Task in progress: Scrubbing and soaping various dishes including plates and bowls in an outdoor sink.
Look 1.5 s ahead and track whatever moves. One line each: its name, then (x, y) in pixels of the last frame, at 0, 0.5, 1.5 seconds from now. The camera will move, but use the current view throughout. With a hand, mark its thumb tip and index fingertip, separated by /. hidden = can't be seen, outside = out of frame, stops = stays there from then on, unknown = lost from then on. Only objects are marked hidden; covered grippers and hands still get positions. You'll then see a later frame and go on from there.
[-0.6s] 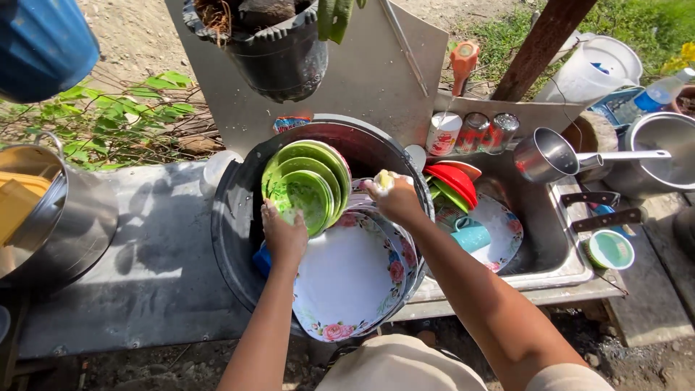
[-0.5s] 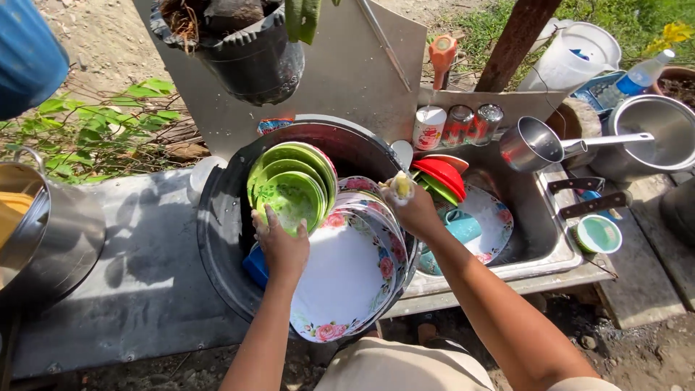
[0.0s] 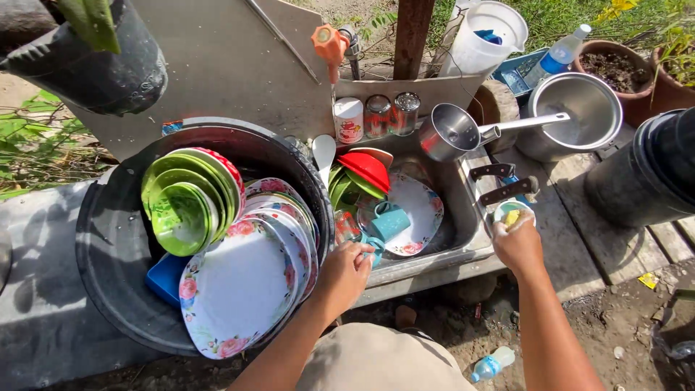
left hand: (372, 257)/(371, 250) (433, 239)/(428, 233) (434, 220)/(431, 212)

